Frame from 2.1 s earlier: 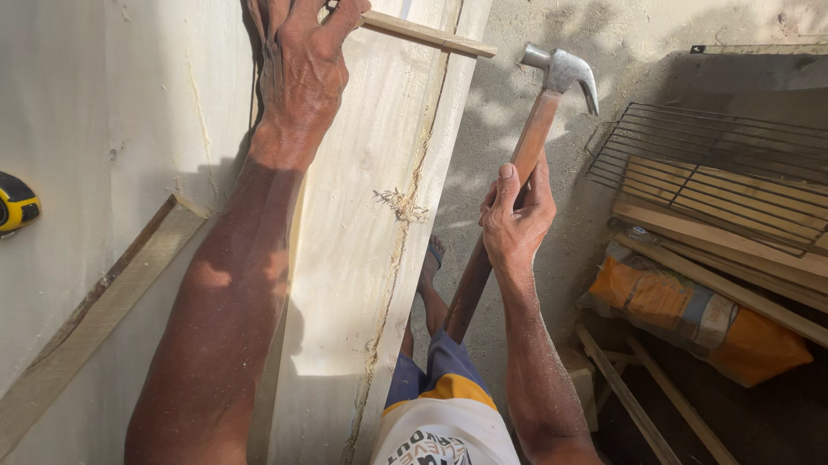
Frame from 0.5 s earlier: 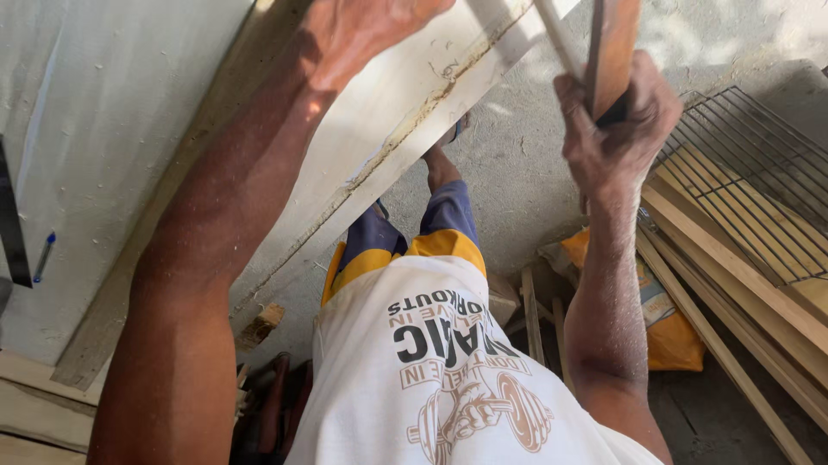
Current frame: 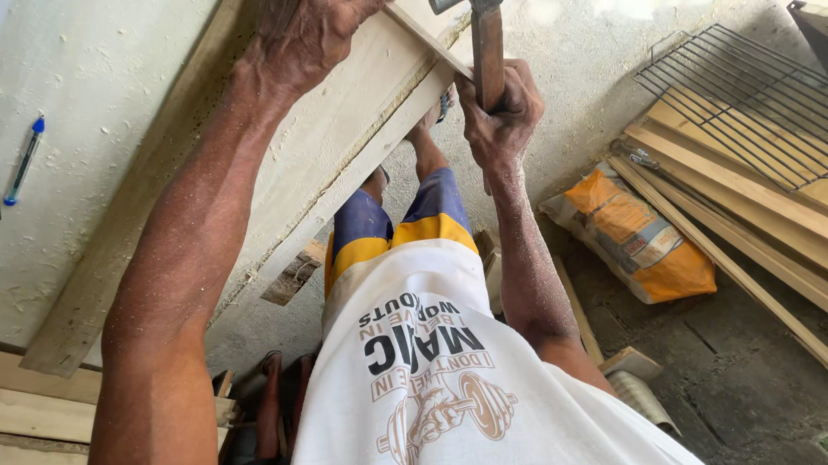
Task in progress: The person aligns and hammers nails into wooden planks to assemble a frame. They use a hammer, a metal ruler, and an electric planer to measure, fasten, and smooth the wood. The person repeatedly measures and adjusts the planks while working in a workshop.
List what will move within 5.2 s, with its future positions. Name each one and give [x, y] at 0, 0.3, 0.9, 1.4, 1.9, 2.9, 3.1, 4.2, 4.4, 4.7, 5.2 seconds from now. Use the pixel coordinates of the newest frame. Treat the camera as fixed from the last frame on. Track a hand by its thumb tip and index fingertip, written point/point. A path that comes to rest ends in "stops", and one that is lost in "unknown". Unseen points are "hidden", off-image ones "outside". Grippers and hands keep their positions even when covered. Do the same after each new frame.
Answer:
claw hammer with wooden handle: [488, 65] [485, 73] [483, 69] [488, 95] [456, 192] [438, 147] [440, 112] [401, 2] [404, 12] [432, 126] [441, 204]
short thin wooden strip: [424, 36] [425, 39] [434, 55] [420, 42] [417, 38] outside outside outside outside outside [263, 215]
left hand: [351, 32]/[380, 22] [335, 29]/[366, 16] [391, 60]/[419, 39] [396, 37]/[420, 25] [394, 30]/[416, 15] outside outside outside outside outside [269, 226]/[265, 207]
right hand: [460, 76]/[470, 78] [455, 85]/[467, 82] [451, 85]/[462, 93] [467, 109]/[473, 114] [443, 188]/[442, 196] [436, 166]/[450, 137] [439, 140]/[457, 101] [408, 57]/outside [402, 52]/outside [430, 182]/[447, 137] [434, 247]/[450, 223]

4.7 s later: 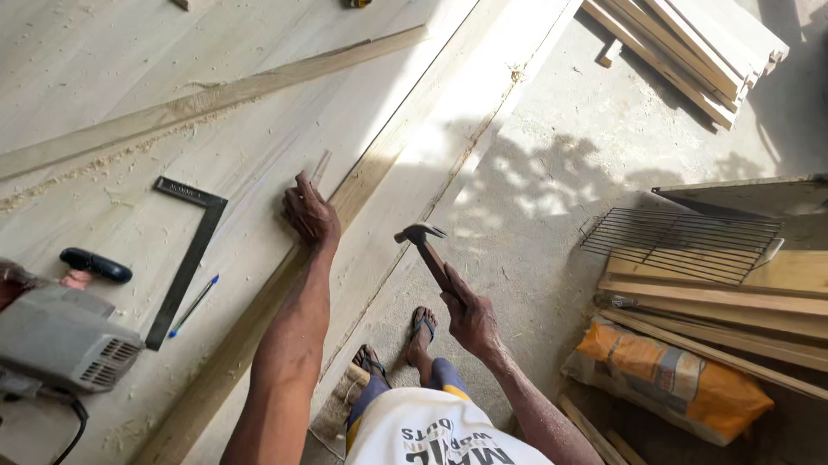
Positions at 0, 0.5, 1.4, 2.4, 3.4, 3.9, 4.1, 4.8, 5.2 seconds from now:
claw hammer with wooden handle: [440, 274] [462, 341] [388, 420] [238, 413] [31, 204] [58, 204] stops
short thin wooden strip: [317, 177] [323, 367] outside outside outside stops
left hand: [313, 195]/[302, 178] [326, 375]/[321, 365] outside outside [7, 311]/[6, 290] outside outside [151, 272]/[146, 248] [124, 271]/[124, 260]
right hand: [447, 302]/[451, 269] [465, 368]/[472, 345] [394, 461]/[398, 441] [216, 378]/[223, 359] outside/[44, 195] [149, 431]/[145, 417] [112, 454]/[103, 450] [53, 388]/[34, 375] [88, 401]/[69, 397]

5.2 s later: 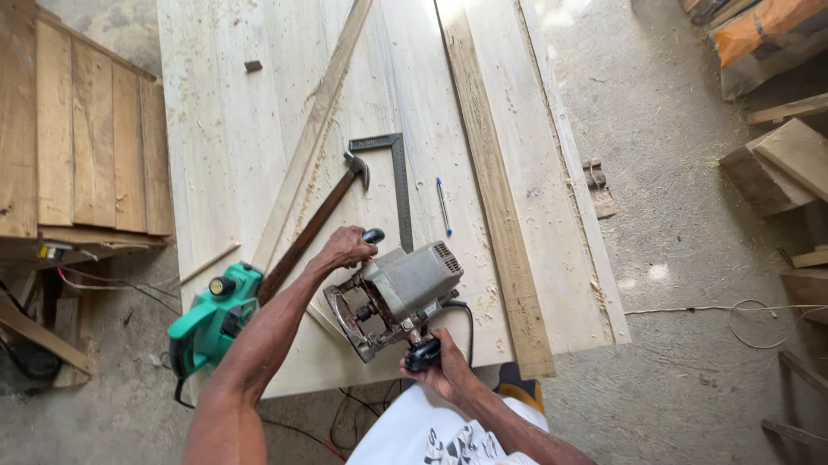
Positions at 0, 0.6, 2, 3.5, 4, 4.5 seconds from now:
gray electric router with black handles: [395, 294] [435, 402] outside [608, 368] stops
left hand: [372, 250]/[364, 250] [391, 395]/[374, 376] outside [532, 355]/[519, 358] unknown
right hand: [431, 330]/[418, 342] [441, 375]/[418, 396] outside/[749, 460] [671, 326]/[660, 323] unknown

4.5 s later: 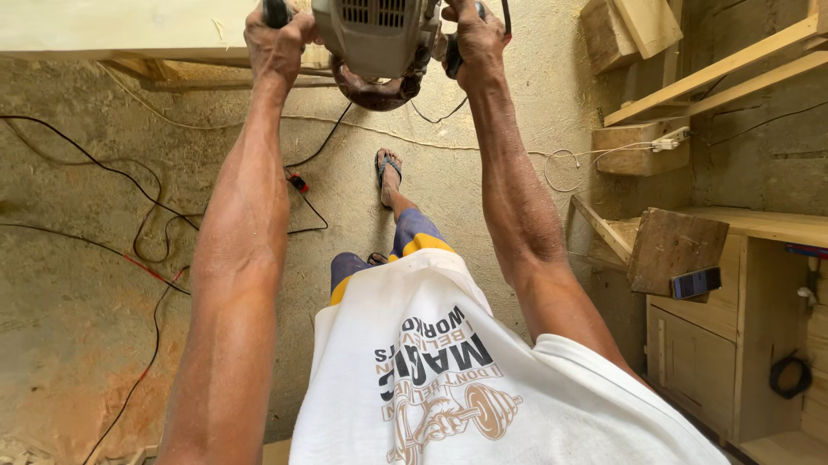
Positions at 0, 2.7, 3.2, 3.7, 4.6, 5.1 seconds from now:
gray electric router with black handles: [379, 36] hidden hidden [382, 77] [174, 65] outside

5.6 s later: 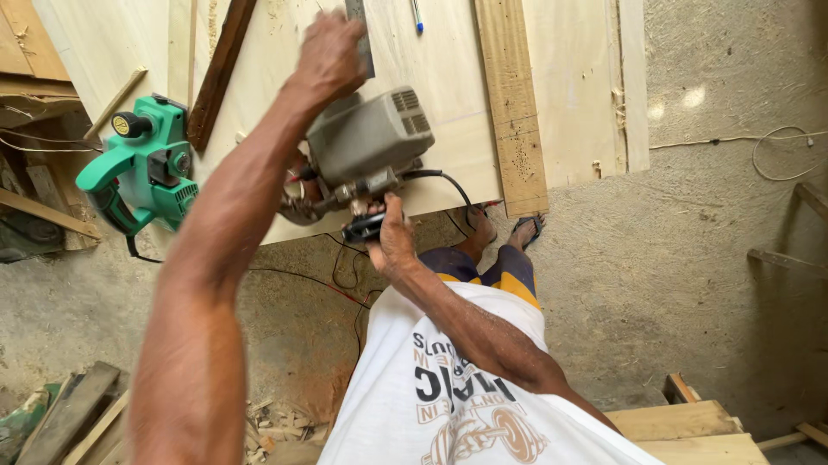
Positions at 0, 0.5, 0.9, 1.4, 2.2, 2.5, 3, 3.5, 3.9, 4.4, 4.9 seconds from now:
gray electric router with black handles: [356, 149] [385, 201] stops
metal try square ruler: [360, 36] outside outside [645, 254] [688, 178] [683, 182] [688, 197] [700, 216] [700, 249] [706, 335] [690, 320]
left hand: [358, 49]/[362, 40] outside outside [604, 264]/[596, 258] [600, 195]/[593, 187] [599, 200]/[591, 192] [597, 207]/[594, 200] [570, 160]/[562, 157] [564, 244]/[569, 237] [591, 330]/[584, 331] [622, 339]/[614, 334]
right hand: [384, 195]/[382, 205] [409, 191]/[399, 198] [539, 165]/[532, 159] [672, 251]/[677, 242] [725, 163]/[727, 163] [721, 166]/[727, 165] [731, 184]/[735, 188] [736, 223]/[738, 238] [727, 269]/[721, 279] [705, 335]/[689, 338] [686, 337]/[688, 336]

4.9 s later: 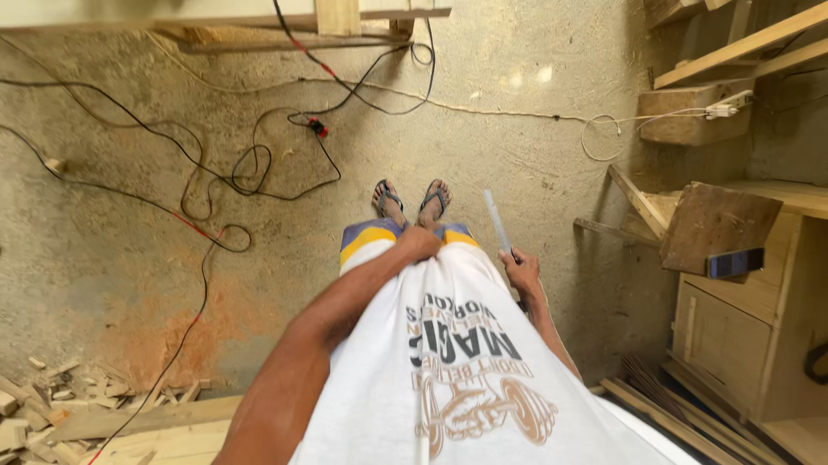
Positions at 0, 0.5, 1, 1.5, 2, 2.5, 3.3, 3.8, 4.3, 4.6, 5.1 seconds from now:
metal try square ruler: [502, 235] [529, 205] [505, 142] [479, 102] [483, 88] [460, 70] [456, 42] [454, 41] [455, 54] stops
left hand: [445, 246]/[441, 245] [443, 242]/[447, 241] [447, 127]/[449, 122] [418, 101]/[421, 99] [401, 101]/[403, 98] [378, 60]/[369, 46] [399, 53]/[393, 39] [398, 50]/[392, 37] [379, 61]/[364, 37] [374, 54]/[326, 20] [372, 27]/outside
right hand: [497, 248]/[501, 252] [527, 218]/[532, 217] [512, 161]/[518, 144] [496, 117]/[495, 88] [503, 105]/[492, 79] [485, 75]/[487, 63] [480, 62]/[487, 50] [481, 63]/[487, 50] [479, 58]/[485, 46] [480, 58]/[486, 45] [481, 53]/[488, 39]

